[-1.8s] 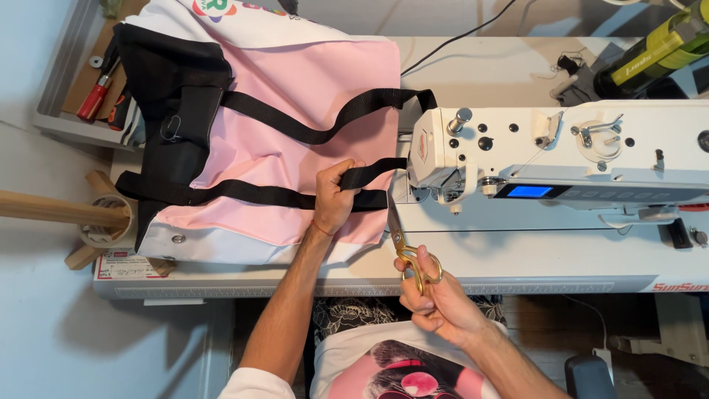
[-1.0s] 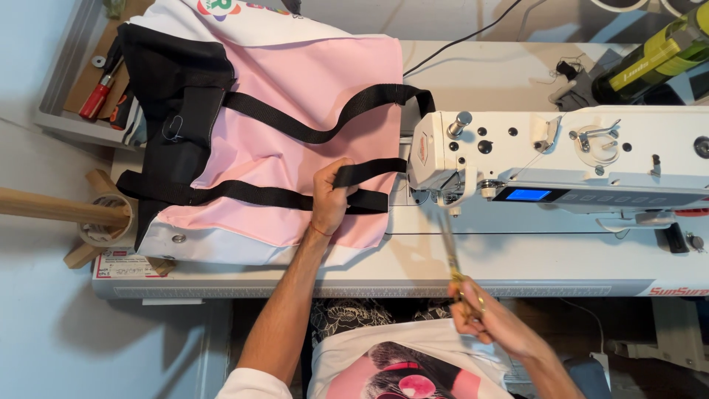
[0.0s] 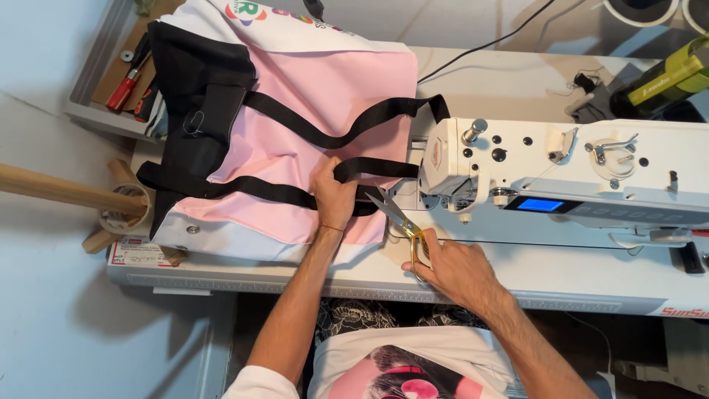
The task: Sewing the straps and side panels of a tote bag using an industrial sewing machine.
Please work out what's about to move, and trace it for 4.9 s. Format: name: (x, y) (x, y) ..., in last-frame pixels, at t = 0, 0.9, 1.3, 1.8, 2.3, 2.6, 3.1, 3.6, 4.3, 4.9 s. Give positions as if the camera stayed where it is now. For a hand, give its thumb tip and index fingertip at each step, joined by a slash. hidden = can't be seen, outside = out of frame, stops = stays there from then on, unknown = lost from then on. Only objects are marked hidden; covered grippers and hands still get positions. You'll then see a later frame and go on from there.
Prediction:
gold-handled scissors: (409, 228) (530, 258) (545, 245) (550, 243) stops
pink, white and black tote bag: (282, 144) (276, 143) (287, 148) (298, 168) (294, 164) (296, 166) (288, 172) (270, 184) (242, 290) (273, 306)
left hand: (356, 169)/(346, 177) (334, 156)/(342, 162) (230, 121)/(240, 133) (254, 248)/(226, 227) (237, 199)/(209, 180) (246, 154)/(214, 150) (171, 140)/(157, 155) (138, 178)/(130, 205) (81, 356)/(73, 386) (152, 393)/outside
right hand: (405, 266)/(432, 241) (535, 300)/(553, 282) (558, 279)/(564, 248) (456, 264)/(442, 240) (408, 234)/(396, 214) (389, 247)/(387, 230) (386, 260)/(387, 230) (391, 264)/(393, 234) (407, 280)/(413, 231) (401, 285)/(409, 257)

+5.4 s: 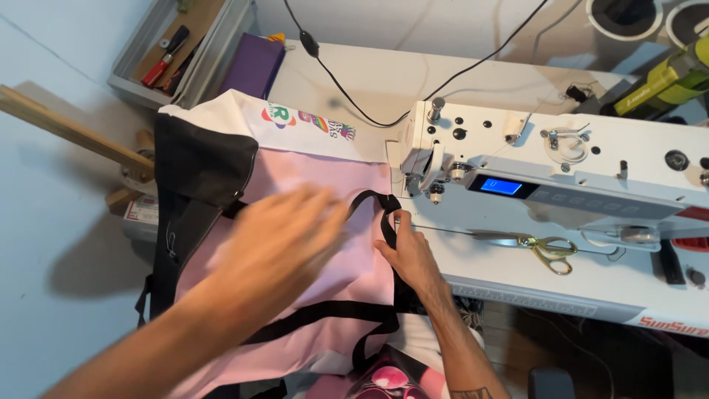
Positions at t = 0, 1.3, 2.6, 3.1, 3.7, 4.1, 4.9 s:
pink, white and black tote bag: (271, 238) (282, 227) (283, 222) (285, 221) (284, 219) (286, 225) (292, 213)
left hand: (338, 261)/(338, 205) (373, 227)/(395, 174) (377, 232)/(399, 174) (381, 231)/(393, 168) (381, 232)/(396, 168) (387, 194)/(386, 167) (404, 158)/(396, 129)
right hand: (377, 242)/(398, 216) (379, 239)/(395, 205) (411, 184)/(419, 166) (434, 198)/(439, 194) (417, 216)/(426, 200) (383, 244)/(396, 211) (383, 241)/(398, 210)

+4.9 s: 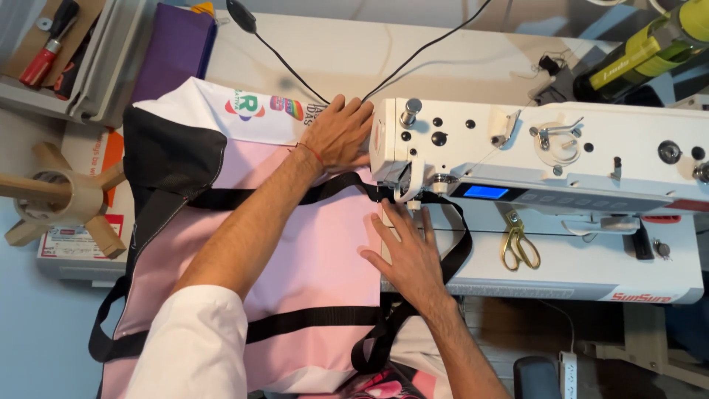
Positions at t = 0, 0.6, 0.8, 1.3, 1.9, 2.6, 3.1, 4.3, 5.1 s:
left hand: (376, 155)/(365, 122) (357, 216)/(372, 184) (362, 225)/(374, 197) (359, 217)/(370, 194) (359, 217)/(369, 193) (359, 214)/(369, 191) (359, 222)/(368, 191) stops
right hand: (362, 254)/(375, 216) (361, 253)/(376, 215) (362, 252)/(376, 212) (361, 250)/(376, 214) (360, 250)/(376, 211) (360, 250)/(385, 190) (360, 248)/(386, 191) (370, 251)/(391, 197) (544, 254)/(585, 231)

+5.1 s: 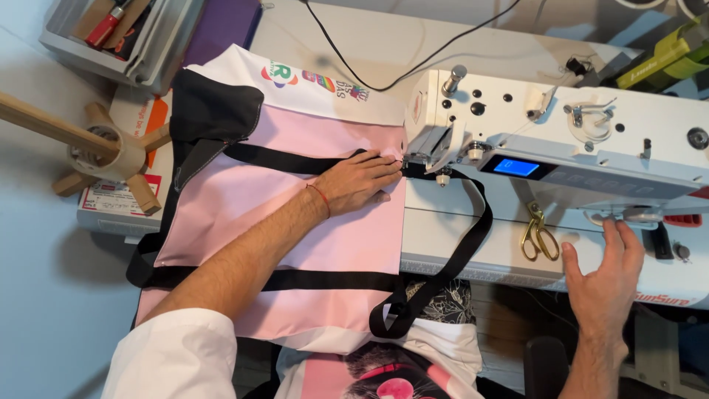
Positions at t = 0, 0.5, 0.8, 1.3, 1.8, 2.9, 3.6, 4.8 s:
right hand: (562, 246)/(604, 224) (556, 250)/(592, 225) (559, 244)/(571, 228) (550, 249)/(568, 229) (553, 248)/(578, 228) (554, 249)/(598, 227) (558, 248)/(581, 237) (554, 250)/(569, 239)

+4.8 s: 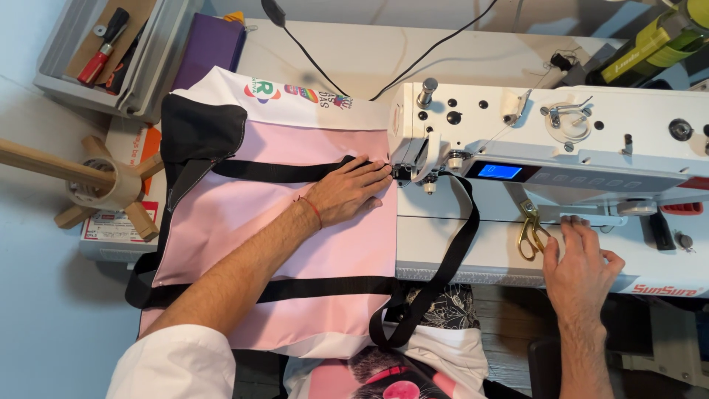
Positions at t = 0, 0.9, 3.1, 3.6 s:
pink, white and black tote bag: (271, 208) (271, 211) (279, 220) (284, 223)
left hand: (379, 205)/(388, 177) (378, 210)/(387, 182) (325, 117)/(333, 96) (267, 105)/(253, 80)

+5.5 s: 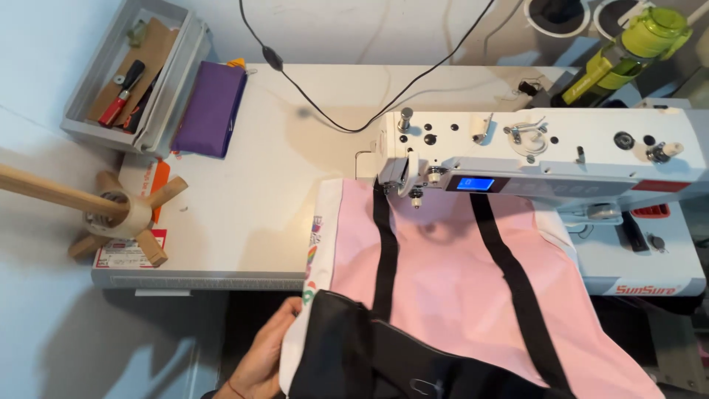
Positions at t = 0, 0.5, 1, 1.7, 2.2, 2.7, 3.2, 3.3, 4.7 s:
pink, white and black tote bag: (443, 305) (443, 299) (448, 290) (465, 286) (442, 297) (431, 294) (426, 286) (425, 285) (430, 290)
left hand: (301, 312)/(309, 307) (294, 312)/(310, 301) (289, 300)/(290, 301) (392, 229)/(375, 234) (347, 260)/(359, 255) (369, 257)/(380, 214) (346, 192)/(351, 194) (350, 199)/(349, 194) (372, 227)/(367, 219)

